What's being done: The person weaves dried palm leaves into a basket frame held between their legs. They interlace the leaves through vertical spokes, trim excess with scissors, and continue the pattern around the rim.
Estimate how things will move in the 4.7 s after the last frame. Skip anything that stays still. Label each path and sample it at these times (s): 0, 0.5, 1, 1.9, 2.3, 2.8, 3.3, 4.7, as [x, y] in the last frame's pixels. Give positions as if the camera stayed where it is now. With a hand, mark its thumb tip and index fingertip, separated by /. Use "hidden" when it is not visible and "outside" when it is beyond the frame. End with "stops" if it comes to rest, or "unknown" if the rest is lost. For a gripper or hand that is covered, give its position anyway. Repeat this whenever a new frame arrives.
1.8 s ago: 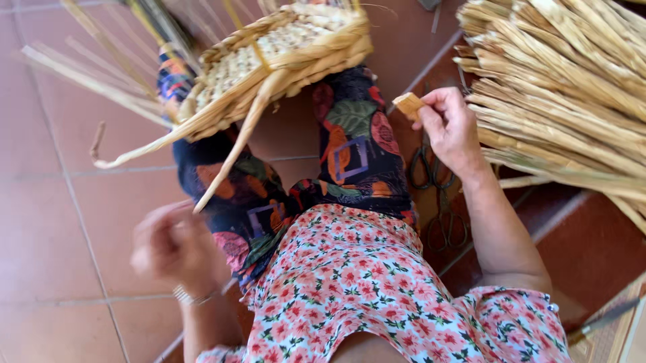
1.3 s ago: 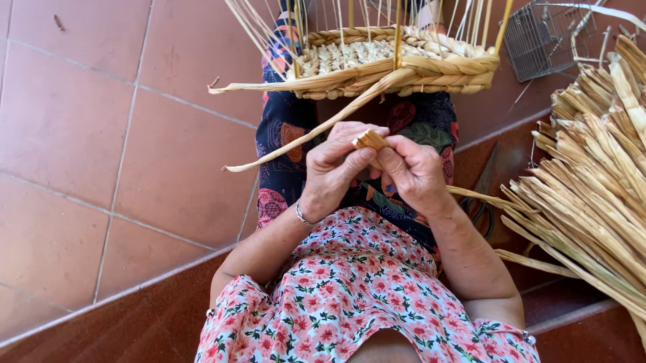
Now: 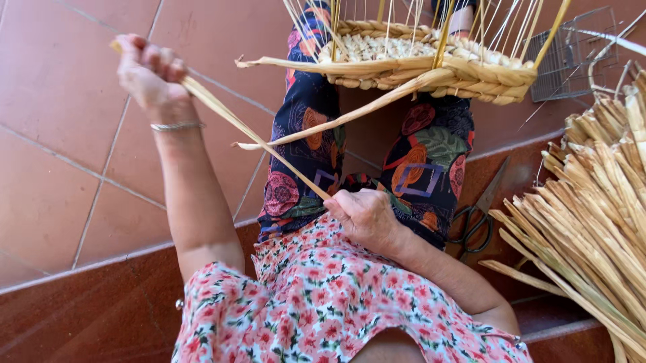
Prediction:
long dried palm leaf strip: [268, 147] [223, 148] [259, 130] [329, 95] [307, 110] [278, 130] [246, 152] outside
left hand: [100, 23]/[131, 34] outside/[22, 19] outside [374, 121]/[371, 102] [356, 47]/[365, 35] [407, 49]/[386, 56] [405, 113]/[405, 100] [372, 95]/[381, 78]
right hand: [327, 203]/[343, 209] [336, 222]/[353, 227] [465, 78]/[467, 72] [428, 68]/[427, 54] [419, 81]/[410, 65] [428, 69]/[426, 67] [402, 68]/[400, 68] [397, 67]/[400, 63]

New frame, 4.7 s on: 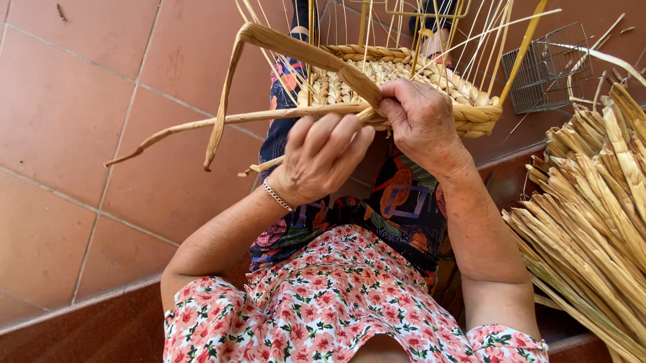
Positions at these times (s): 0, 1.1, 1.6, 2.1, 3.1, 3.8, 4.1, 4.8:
long dried palm leaf strip: [268, 40] [295, 119] [301, 121] [230, 165] [320, 193] [324, 177] [327, 175] [320, 152]
left hand: [355, 130]/[361, 115] [328, 114]/[327, 93] [326, 120]/[303, 108] [311, 127]/[316, 110] [356, 140]/[350, 132] [331, 125]/[304, 97] [314, 135]/[297, 123] [300, 167]/[299, 162]
right hand: [378, 99]/[381, 96] [364, 111]/[367, 107] [363, 92]/[375, 87] [357, 123]/[351, 99] [353, 93]/[352, 84] [348, 97]/[356, 101] [353, 90]/[364, 98] [340, 95]/[335, 85]

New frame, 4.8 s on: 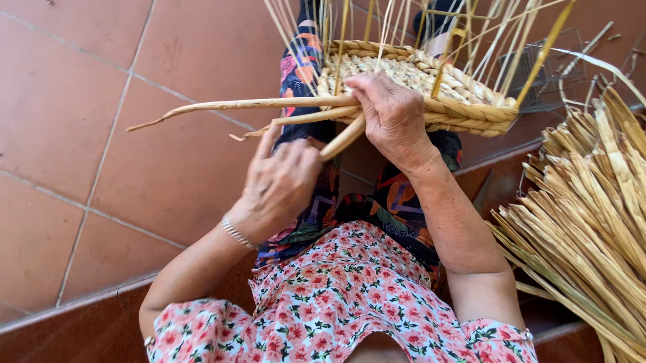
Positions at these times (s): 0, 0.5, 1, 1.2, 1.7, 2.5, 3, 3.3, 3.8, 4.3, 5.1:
woven basket with yellow frame and spokes: [416, 83] [419, 82] [414, 74] [406, 73] [405, 71] [412, 70] [408, 66] [410, 66] [406, 35] [350, 77] [370, 99]
long dried palm leaf strip: [333, 147] [337, 38] [332, 50] [339, 14] [319, 16] [229, 96] [239, 103] [313, 106] [309, 78] [424, 159] [454, 146]
left hand: [313, 162]/[312, 157] [328, 89]/[331, 69] [334, 55]/[331, 40] [300, 57]/[309, 74] [252, 67]/[265, 81] [316, 134]/[312, 110] [331, 74]/[320, 68] [318, 64]/[321, 63] [221, 64]/[225, 61] [259, 80]/[224, 61] [438, 131]/[437, 108]
right hand: [355, 90]/[352, 80] [359, 86]/[364, 73] [348, 83]/[347, 81] [343, 66]/[350, 67] [329, 68]/[339, 75] [341, 78]/[343, 56] [350, 67]/[340, 51] [335, 80]/[342, 55] [436, 8]/outside [468, 75]/[467, 55] [464, 117]/[466, 110]

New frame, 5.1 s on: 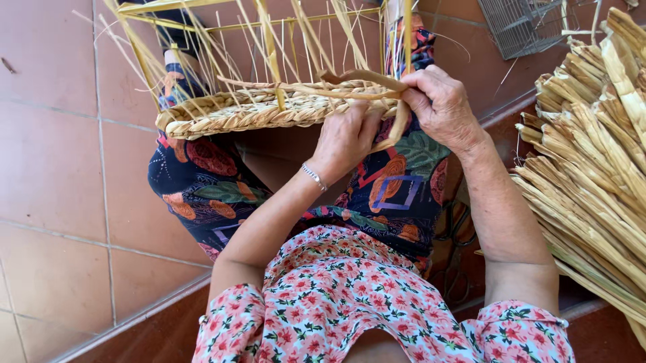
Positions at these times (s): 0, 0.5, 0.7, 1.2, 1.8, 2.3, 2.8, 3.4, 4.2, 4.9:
woven basket with yellow frame and spokes: [288, 99] [291, 96] [289, 98] [284, 95] [283, 96] [279, 98] [281, 96] [280, 97] [277, 102] [273, 101]
long dried palm leaf strip: [398, 129] [392, 139] [388, 150] [390, 145] [387, 143] [370, 156] [283, 46] [268, 88] [251, 136] [243, 146]
left hand: [377, 115]/[371, 87] [382, 146]/[384, 124] [362, 130]/[354, 93] [358, 99]/[348, 94] [351, 118]/[340, 117] [374, 139]/[379, 119] [349, 93]/[345, 87] [367, 142]/[363, 117] [323, 128]/[310, 118] [297, 96]/[299, 82]
right hand: [402, 92]/[402, 84] [391, 96]/[391, 82] [386, 99]/[382, 91] [390, 83]/[397, 83] [390, 76]/[401, 79] [381, 79]/[379, 69] [382, 95]/[376, 87] [367, 97]/[367, 94] [366, 82]/[373, 83] [351, 108]/[349, 96]

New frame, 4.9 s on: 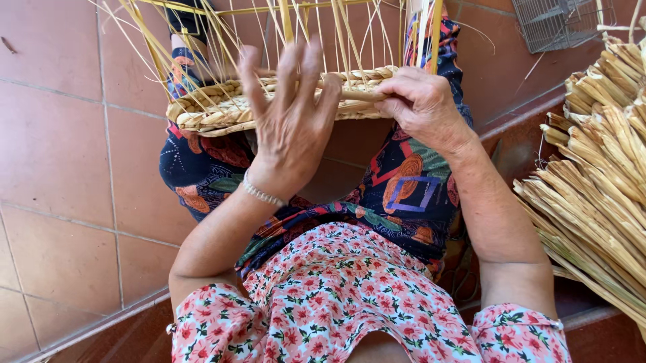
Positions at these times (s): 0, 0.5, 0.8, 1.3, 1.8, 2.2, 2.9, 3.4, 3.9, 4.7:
woven basket with yellow frame and spokes: [298, 93] [297, 94] [298, 97] [297, 97] [289, 102] [291, 99] [295, 90] stops
long dried palm leaf strip: [262, 138] [256, 146] [300, 140] [247, 135] hidden hidden hidden hidden hidden hidden
long dried palm leaf strip: hidden hidden hidden hidden hidden hidden [488, 187] [445, 198] [282, 167] [149, 209]
left hand: [326, 90]/[331, 75] [369, 72]/[356, 73] [347, 130]/[365, 126] [329, 115]/[327, 99] [325, 108]/[311, 112] [319, 110]/[306, 110] [374, 137]/[382, 115] [297, 111]/[324, 100] [150, 79]/[167, 76] unknown
right hand: [378, 102]/[377, 89] [385, 88]/[381, 78] [374, 94]/[371, 82] [373, 86]/[377, 88] [382, 86]/[385, 87] [627, 132]/[620, 135] [391, 146]/[406, 118] [349, 149]/[353, 145] [305, 187]/[318, 190] [328, 249]/[341, 242]

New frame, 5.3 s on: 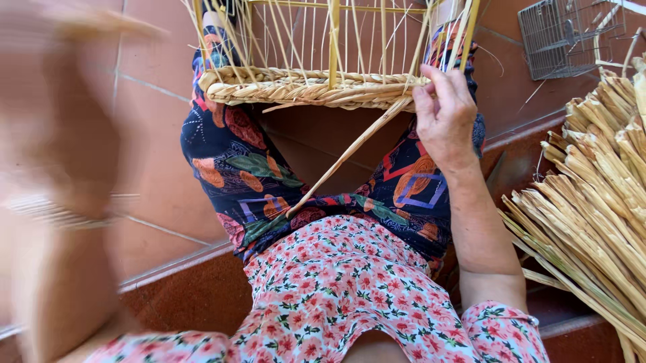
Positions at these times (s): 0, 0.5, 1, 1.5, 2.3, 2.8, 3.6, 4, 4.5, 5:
long dried palm leaf strip: [101, 22] [263, 115] [263, 111] [263, 110] [268, 123] [266, 122] [263, 115] [244, 154] [275, 79] [266, 69]
left hand: [108, 67]/[83, 55] [391, 99]/[386, 90] [383, 111]/[394, 84] [360, 86]/[364, 76] [385, 112]/[383, 99] [332, 111]/[336, 104] [312, 129]/[310, 116] [306, 137]/[309, 120] [355, 75]/[348, 74] [357, 103]/[373, 106]
right hand: [418, 85]/[423, 67] [410, 98]/[419, 96] [403, 73]/[410, 68] [399, 87]/[392, 74] [390, 86]/[387, 83] [388, 77]/[390, 82] [375, 85]/[372, 74] [382, 86]/[372, 79] [387, 96]/[383, 85] [371, 85]/[374, 83]

